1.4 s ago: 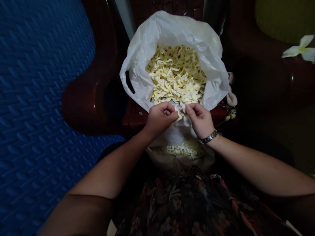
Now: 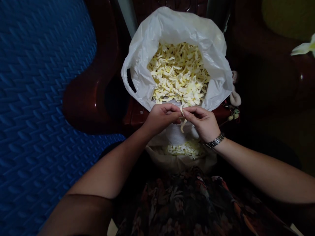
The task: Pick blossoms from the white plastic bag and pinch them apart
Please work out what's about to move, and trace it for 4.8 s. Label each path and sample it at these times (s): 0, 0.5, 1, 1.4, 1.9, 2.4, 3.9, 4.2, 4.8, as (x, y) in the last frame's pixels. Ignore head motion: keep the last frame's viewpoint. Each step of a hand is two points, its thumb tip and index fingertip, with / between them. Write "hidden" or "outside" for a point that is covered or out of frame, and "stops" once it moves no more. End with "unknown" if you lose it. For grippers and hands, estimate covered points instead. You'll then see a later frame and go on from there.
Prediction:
pale yellow blossom cluster: (183, 119) (183, 118) (183, 118) (183, 118) (183, 118) (182, 118) (185, 115) (173, 106) (183, 116)
left hand: (183, 114)/(182, 115) (183, 115)/(182, 115) (183, 114)/(182, 115) (183, 114)/(182, 116) (183, 114)/(182, 116) (182, 114)/(182, 116) (182, 115)/(180, 117) (168, 104)/(168, 105) (183, 114)/(180, 115)
right hand: (183, 113)/(182, 112) (183, 112)/(182, 113) (183, 112)/(182, 112) (183, 113)/(181, 113) (183, 113)/(181, 112) (182, 113)/(181, 113) (188, 106)/(188, 111) (190, 103)/(192, 110) (182, 112)/(182, 112)

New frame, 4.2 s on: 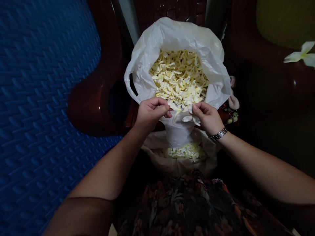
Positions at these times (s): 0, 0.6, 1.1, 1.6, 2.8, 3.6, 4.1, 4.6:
pale yellow blossom cluster: (174, 109) (184, 119) (184, 119) (184, 119) (184, 119) (173, 115) (185, 121) (185, 121)
left hand: (169, 108)/(169, 108) (183, 117)/(181, 118) (183, 118)/(182, 119) (183, 117)/(181, 118) (186, 114)/(180, 118) (175, 109)/(169, 110) (184, 117)/(183, 118) (185, 118)/(184, 118)
right hand: (190, 106)/(192, 113) (183, 115)/(182, 115) (183, 116)/(183, 115) (183, 115)/(183, 115) (185, 115)/(181, 117) (182, 118)/(180, 115) (184, 114)/(184, 113) (183, 114)/(184, 113)

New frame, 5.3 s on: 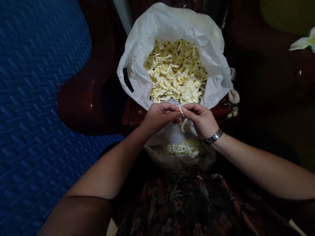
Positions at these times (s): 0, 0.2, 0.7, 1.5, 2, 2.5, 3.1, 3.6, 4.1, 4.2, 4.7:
pale yellow blossom cluster: (183, 117) (183, 117) (182, 117) (184, 117) (163, 111) (164, 108) (182, 117) stops
left hand: (182, 114)/(181, 114) (182, 115)/(181, 114) (182, 114)/(181, 115) (178, 115)/(177, 115) (162, 106)/(161, 104) (162, 105)/(161, 104) (181, 113)/(180, 114) stops
right hand: (181, 110)/(181, 109) (181, 110)/(181, 110) (180, 110)/(182, 110) (184, 106)/(185, 111) (178, 120)/(180, 120) (180, 115)/(180, 113) (180, 110)/(182, 110) stops

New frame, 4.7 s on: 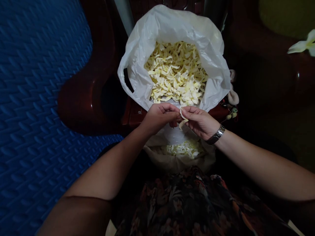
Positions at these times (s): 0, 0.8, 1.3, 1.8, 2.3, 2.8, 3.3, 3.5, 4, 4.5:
pale yellow blossom cluster: (183, 117) (183, 118) (183, 118) (183, 118) (181, 120) (179, 117) (180, 114) (181, 113) (169, 108) (175, 113)
left hand: (181, 116)/(180, 116) (182, 116)/(180, 116) (182, 117)/(180, 116) (182, 116)/(180, 116) (181, 116)/(179, 118) (180, 114)/(177, 115) (180, 114)/(179, 117) (179, 115)/(177, 116) (167, 107)/(165, 107) (173, 111)/(170, 110)
right hand: (181, 111)/(180, 112) (181, 111)/(181, 112) (181, 111)/(181, 113) (181, 111)/(180, 112) (180, 113)/(182, 112) (179, 112)/(180, 112) (180, 110)/(180, 113) (183, 107)/(183, 112) (192, 98)/(193, 103) (180, 112)/(180, 111)

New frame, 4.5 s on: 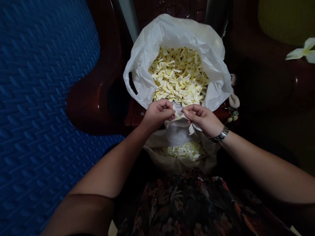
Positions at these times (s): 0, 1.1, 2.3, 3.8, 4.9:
pale yellow blossom cluster: (178, 114) (188, 116) hidden hidden hidden
white plastic bag of blossoms: (178, 67) (178, 67) (177, 73) (175, 65) (175, 69)
left hand: (175, 113)/(172, 111) (187, 118)/(184, 122) (180, 124)/(180, 115) (169, 105)/(174, 102) (169, 114)/(172, 114)
right hand: (182, 113)/(183, 113) (187, 109)/(188, 105) (188, 135)/(187, 128) (171, 109)/(173, 104) (165, 117)/(167, 115)

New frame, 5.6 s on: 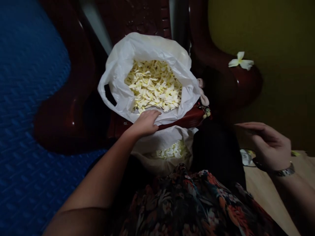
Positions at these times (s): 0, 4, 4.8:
small clear cup of dark drink: hidden (263, 140) (172, 120)
left hand: (157, 125)/(162, 114) (198, 140)/(198, 126) (181, 134)/(177, 115)
right hand: (248, 131)/(242, 128) (250, 144)/(245, 129) (167, 131)/(162, 111)

